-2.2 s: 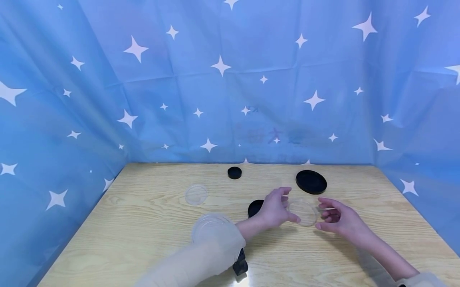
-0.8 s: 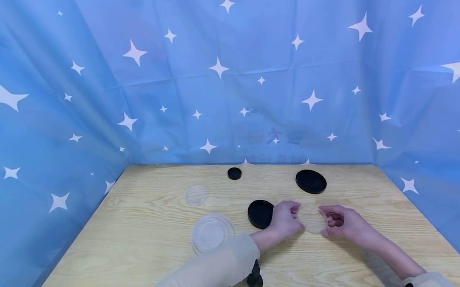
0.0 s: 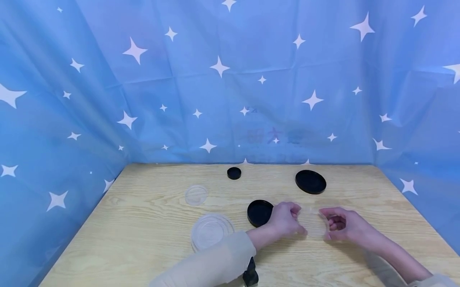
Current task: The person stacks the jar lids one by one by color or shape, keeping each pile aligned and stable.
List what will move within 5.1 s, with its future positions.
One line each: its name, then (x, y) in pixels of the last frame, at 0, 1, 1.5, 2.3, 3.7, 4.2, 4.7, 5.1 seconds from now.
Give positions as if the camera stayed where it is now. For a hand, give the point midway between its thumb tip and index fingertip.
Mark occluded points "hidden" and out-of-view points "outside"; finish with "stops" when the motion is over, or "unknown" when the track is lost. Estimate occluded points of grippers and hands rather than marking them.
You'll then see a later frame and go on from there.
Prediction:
medium clear plastic lid: (313, 222) (291, 215) (261, 215) (220, 221) (210, 232) stops
left hand: (311, 223) (287, 215) (257, 215) (213, 221) (202, 232) stops
right hand: (329, 224) (306, 215) (275, 215) (233, 220) (222, 230) (222, 230) (222, 229) (225, 224)

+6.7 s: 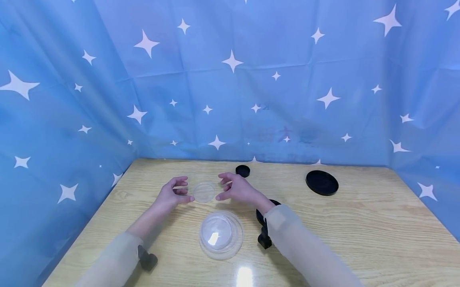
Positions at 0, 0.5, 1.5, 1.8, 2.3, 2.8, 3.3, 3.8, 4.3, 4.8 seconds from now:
small clear plastic lid: (205, 192) (205, 192) (207, 191) (208, 192) (208, 192) (209, 195) (210, 197) (215, 210) (216, 223) (216, 226)
left hand: (196, 188) (199, 190) (204, 192) (206, 194) (206, 194) (205, 197) (207, 199) (212, 212) (214, 225) (214, 227)
right hand: (223, 187) (219, 189) (219, 191) (219, 191) (220, 192) (220, 195) (223, 196) (227, 210) (229, 223) (229, 226)

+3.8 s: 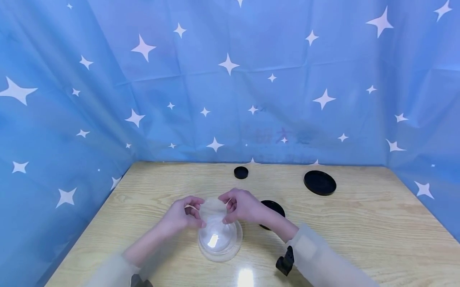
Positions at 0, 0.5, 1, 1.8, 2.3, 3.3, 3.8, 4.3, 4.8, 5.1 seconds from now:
small clear plastic lid: (213, 211) (215, 225) (215, 228) stops
left hand: (210, 214) (212, 226) (212, 229) (212, 230) (213, 228) (226, 212) (249, 200) (277, 174) (297, 171) (304, 164)
right hand: (226, 211) (228, 224) (228, 227) (228, 228) (229, 226) (256, 210) (298, 200) (330, 183) (342, 178) (345, 175)

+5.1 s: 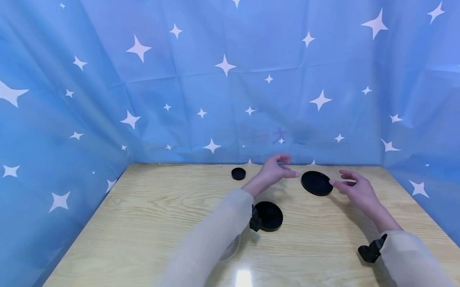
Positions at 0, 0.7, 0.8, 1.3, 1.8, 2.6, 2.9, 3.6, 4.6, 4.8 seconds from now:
large black lid: (317, 183) (317, 183) (317, 183) (317, 183) (317, 183) (316, 186) (316, 186) (317, 184) (308, 179) (305, 180)
left hand: (301, 165) (309, 172) (308, 172) (310, 177) (311, 179) (312, 184) (312, 184) (314, 182) (305, 178) (301, 178)
right hand: (342, 175) (338, 178) (337, 179) (334, 183) (333, 185) (331, 188) (330, 188) (332, 187) (324, 182) (321, 183)

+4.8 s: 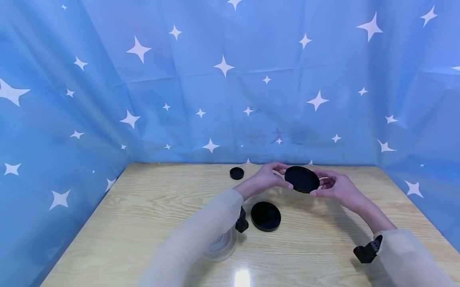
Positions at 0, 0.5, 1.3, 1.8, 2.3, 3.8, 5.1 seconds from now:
large black lid: (302, 179) (286, 192) (274, 204) (274, 226) (276, 244) (285, 248) (286, 250)
left hand: (298, 178) (280, 191) (267, 205) (266, 226) (268, 247) (277, 251) (268, 214)
right hand: (318, 182) (303, 193) (291, 207) (292, 225) (294, 244) (302, 249) (298, 215)

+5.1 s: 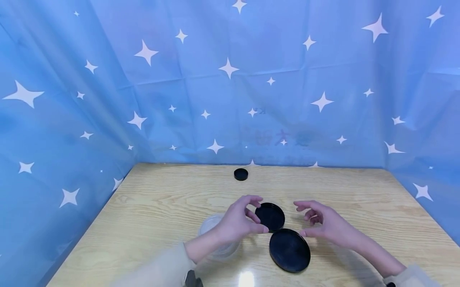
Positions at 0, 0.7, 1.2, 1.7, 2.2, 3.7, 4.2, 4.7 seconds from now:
medium black lid: (270, 217) (270, 217) (270, 217) (270, 214) (271, 212) (285, 226) (288, 245) (290, 246)
left hand: (271, 214) (268, 208) (269, 211) (267, 213) (269, 213) (281, 226) (283, 245) (284, 246)
right hand: (302, 217) (290, 208) (288, 210) (287, 210) (286, 210) (301, 224) (305, 243) (306, 245)

